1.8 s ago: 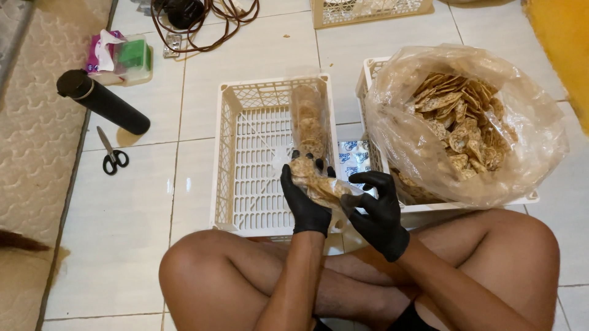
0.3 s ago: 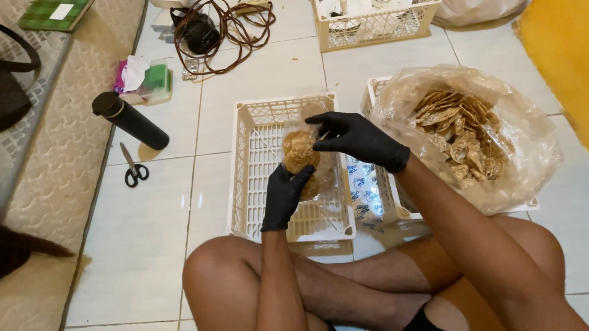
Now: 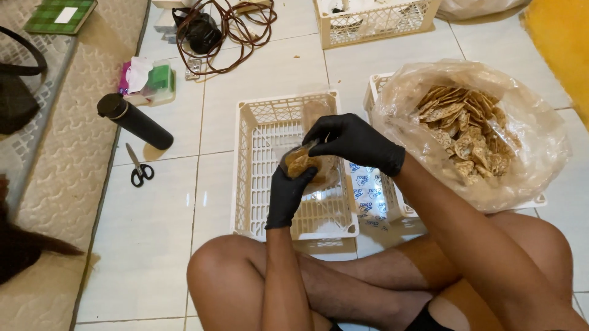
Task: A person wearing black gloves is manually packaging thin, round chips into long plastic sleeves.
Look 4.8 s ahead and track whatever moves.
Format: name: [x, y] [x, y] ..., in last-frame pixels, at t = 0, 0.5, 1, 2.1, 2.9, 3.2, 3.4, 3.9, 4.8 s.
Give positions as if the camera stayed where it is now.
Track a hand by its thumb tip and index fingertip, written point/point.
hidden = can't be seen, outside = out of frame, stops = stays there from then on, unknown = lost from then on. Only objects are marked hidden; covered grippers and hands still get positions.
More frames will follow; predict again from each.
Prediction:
clear plastic sleeve filled with chips: [300, 161] [314, 167] [329, 172] [334, 159] [335, 168] [339, 175] stops
left hand: [322, 164]/[306, 150] [296, 153]/[302, 147] [326, 178]/[301, 160] [339, 191]/[313, 170] [328, 196]/[310, 168] [311, 191]/[299, 175] [314, 180]/[301, 175] [345, 241]/[335, 233] [348, 245]/[336, 236]
right hand: [307, 152]/[304, 140] [317, 145]/[315, 141] [319, 164]/[319, 160] [326, 158]/[327, 145] [340, 141]/[337, 131] [367, 205]/[360, 203] [364, 234]/[359, 232] [366, 223]/[366, 219] [366, 219]/[366, 224]

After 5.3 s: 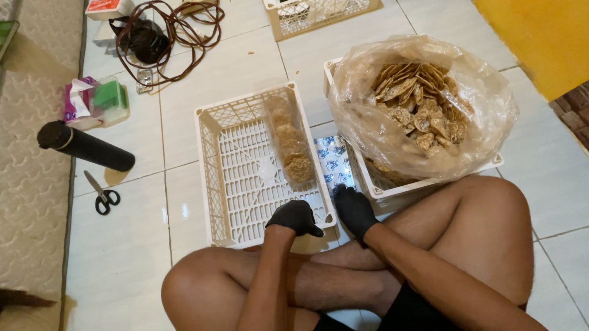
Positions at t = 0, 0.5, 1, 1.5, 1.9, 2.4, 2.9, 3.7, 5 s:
empty clear plastic sleeve: hidden hidden hidden [346, 194] [345, 199] [364, 200] [345, 191] [277, 153] [309, 153]
left hand: [325, 234]/[313, 225] [318, 236]/[307, 228] [322, 230]/[308, 228] [326, 212]/[315, 212] [344, 211]/[345, 190] [347, 217]/[345, 193] [330, 169]/[333, 168] [269, 146]/[275, 145] [288, 158]/[291, 168]
right hand: [343, 199]/[343, 196] [344, 203]/[338, 199] [352, 215]/[349, 205] [353, 193]/[359, 191] [346, 198]/[350, 198] [371, 160]/[369, 154] [371, 176]/[380, 165] [351, 181]/[351, 178] [337, 175]/[336, 156]

